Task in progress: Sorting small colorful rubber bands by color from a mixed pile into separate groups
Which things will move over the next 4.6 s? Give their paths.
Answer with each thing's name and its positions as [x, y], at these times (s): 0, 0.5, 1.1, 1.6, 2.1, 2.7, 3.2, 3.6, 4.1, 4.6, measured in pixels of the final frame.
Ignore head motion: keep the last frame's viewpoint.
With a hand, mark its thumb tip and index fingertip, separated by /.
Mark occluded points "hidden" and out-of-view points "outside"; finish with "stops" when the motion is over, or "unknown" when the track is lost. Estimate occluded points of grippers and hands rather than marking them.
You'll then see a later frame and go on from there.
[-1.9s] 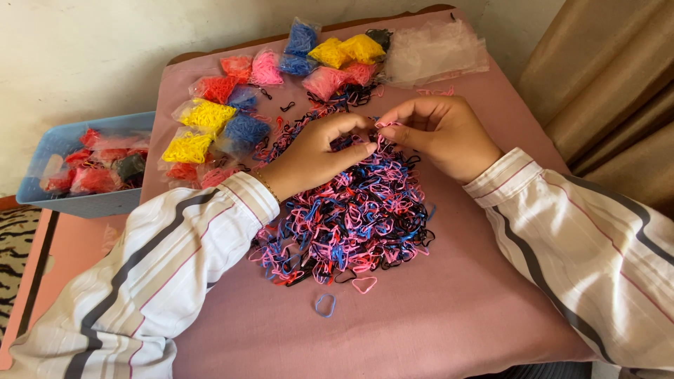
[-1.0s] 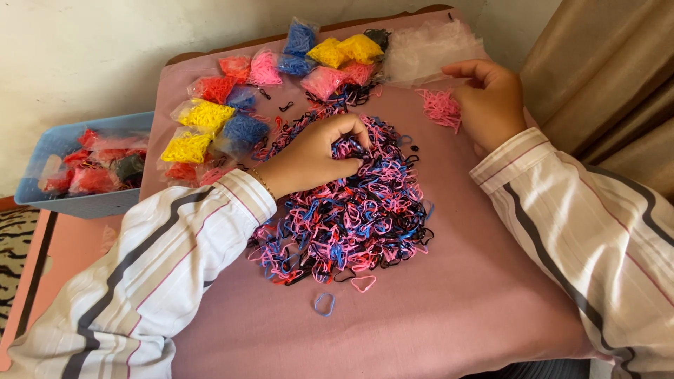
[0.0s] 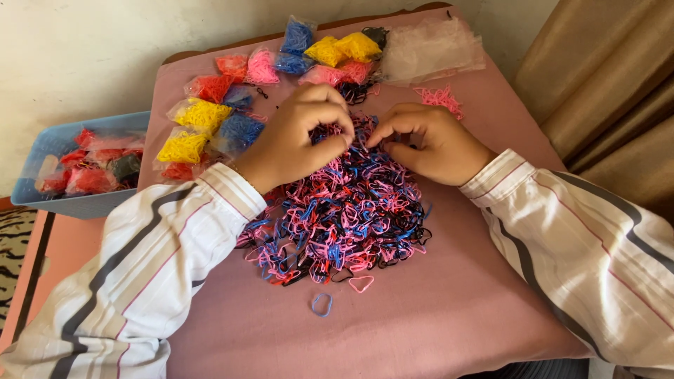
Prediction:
small pink rubber band bunch: hidden [341, 157] [359, 158] [361, 164] [376, 128] [385, 115] [373, 133] [421, 83] hidden hidden
left hand: [346, 140]/[348, 140] [335, 167]/[351, 154] [356, 167]/[375, 137] [363, 167]/[376, 126] [371, 154]/[374, 146] [361, 150]/[355, 164] [382, 153]/[379, 157] [366, 152]/[339, 165] [364, 147]/[357, 150] [354, 162]/[370, 150]
right hand: [385, 147]/[368, 145] [382, 144]/[368, 143] [361, 167]/[347, 142] [362, 162]/[355, 158] [377, 129]/[372, 126] [383, 117]/[379, 113] [372, 135]/[368, 128] [419, 83]/[416, 80] [469, 101]/[447, 67] [425, 96]/[406, 89]

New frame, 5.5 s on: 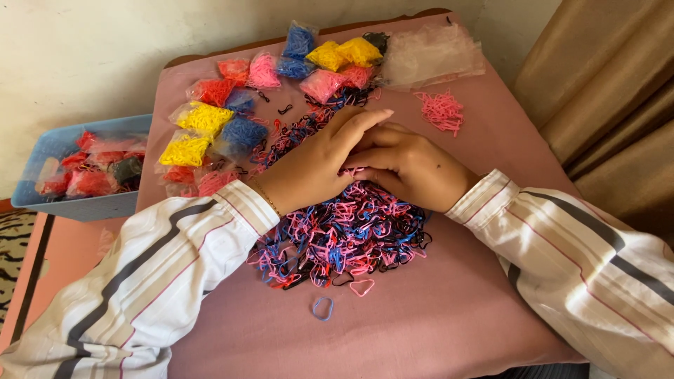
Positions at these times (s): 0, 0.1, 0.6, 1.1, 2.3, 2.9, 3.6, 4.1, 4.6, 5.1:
small pink rubber band bunch: [355, 172] [361, 167] [375, 131] [376, 130] [389, 120] [382, 135] [379, 137] [406, 118] [380, 143] [352, 171]
left hand: [357, 168]/[392, 107] [360, 165]/[391, 109] [355, 146]/[365, 103] [371, 138]/[372, 121] [367, 165]/[376, 146] [372, 151]/[368, 151] [364, 152]/[362, 164] [360, 207]/[371, 173] [358, 180]/[378, 120] [363, 181]/[377, 128]
right hand: [351, 174]/[340, 163] [355, 168]/[350, 162] [371, 139]/[369, 134] [374, 137]/[368, 128] [388, 120]/[385, 121] [376, 141]/[372, 130] [371, 141]/[371, 128] [411, 112]/[397, 105] [369, 165]/[364, 150] [358, 166]/[357, 159]

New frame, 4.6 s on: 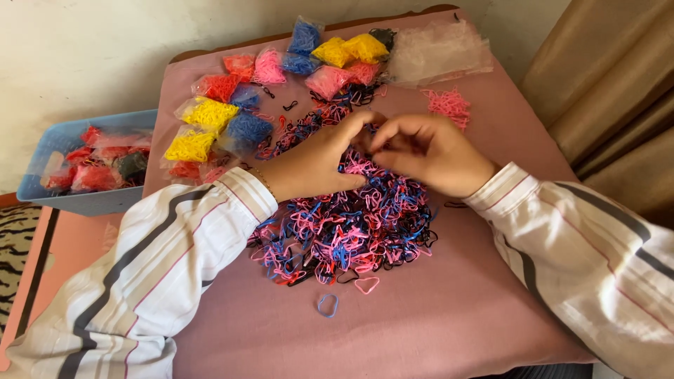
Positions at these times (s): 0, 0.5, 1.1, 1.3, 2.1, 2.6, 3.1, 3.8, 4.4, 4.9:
small pink rubber band bunch: [386, 141] [357, 169] [371, 138] [372, 134] [414, 135] [394, 139] [374, 143] hidden hidden [375, 135]
left hand: [363, 178]/[384, 118] [368, 180]/[383, 126] [375, 155]/[373, 155] [376, 147]/[377, 157] [374, 189]/[389, 135] [361, 177]/[376, 120] [364, 156]/[386, 124] [361, 160]/[388, 150] [371, 146]/[388, 149] [373, 148]/[370, 161]
right hand: [374, 163]/[370, 148] [363, 164]/[362, 157] [380, 133]/[376, 129] [378, 130]/[373, 129] [399, 106]/[393, 117] [368, 170]/[365, 149] [378, 149]/[377, 144] [351, 247]/[334, 227] [363, 160]/[361, 149] [384, 130]/[382, 136]

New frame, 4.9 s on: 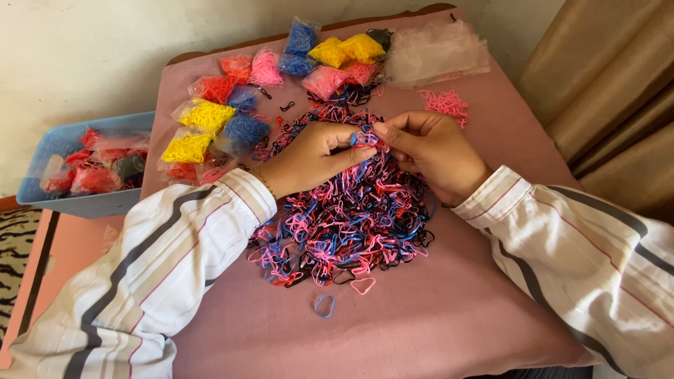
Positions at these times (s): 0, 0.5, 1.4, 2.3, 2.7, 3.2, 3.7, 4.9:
small pink rubber band bunch: [372, 135] [374, 127] [375, 134] [407, 134] [420, 134] hidden hidden hidden
left hand: [370, 148]/[367, 162] [375, 148]/[369, 164] [373, 153]/[369, 167] [376, 172]/[377, 142] [386, 186]/[393, 166] [374, 155]/[377, 151] [370, 150]/[375, 144] [364, 167]/[336, 163]
right hand: [380, 131]/[378, 136] [381, 125]/[375, 134] [382, 127]/[374, 134] [377, 134]/[373, 127] [417, 107]/[401, 107] [401, 121]/[389, 122] [377, 143]/[380, 149] [484, 54]/[475, 49]

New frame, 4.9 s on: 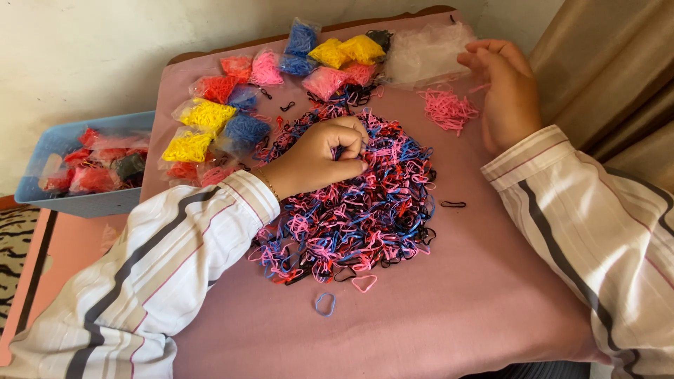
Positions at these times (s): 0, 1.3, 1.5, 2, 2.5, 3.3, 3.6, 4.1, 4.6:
left hand: [364, 166]/[336, 161] [367, 159]/[373, 158] [383, 163]/[377, 130] [377, 150]/[382, 150] [366, 153]/[363, 159] [374, 159]/[352, 169] [383, 160]/[352, 167] [371, 150]/[357, 169] [356, 161]/[372, 143]
right hand: [482, 55]/[474, 50] [392, 156]/[382, 145] [384, 157]/[373, 150] [400, 122]/[376, 115] [374, 148]/[367, 140] [371, 153]/[365, 144] [379, 141]/[373, 132] [409, 119]/[401, 109] [420, 131]/[407, 129]

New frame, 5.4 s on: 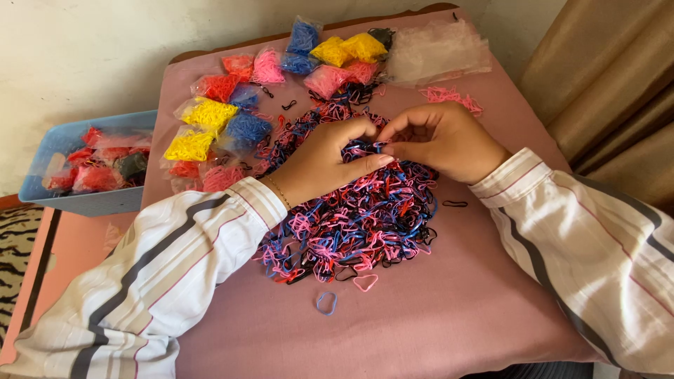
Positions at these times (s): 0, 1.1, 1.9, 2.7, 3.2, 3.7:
left hand: [384, 154]/[380, 146] [379, 156]/[376, 153] [377, 150]/[373, 155] [347, 140]/[355, 133] [371, 152]/[386, 147] [406, 211]/[411, 192]
right hand: [384, 154]/[378, 138] [377, 141]/[375, 125] [376, 132]/[375, 120] [473, 91]/[468, 53] [430, 116]/[404, 114] [425, 116]/[404, 113]

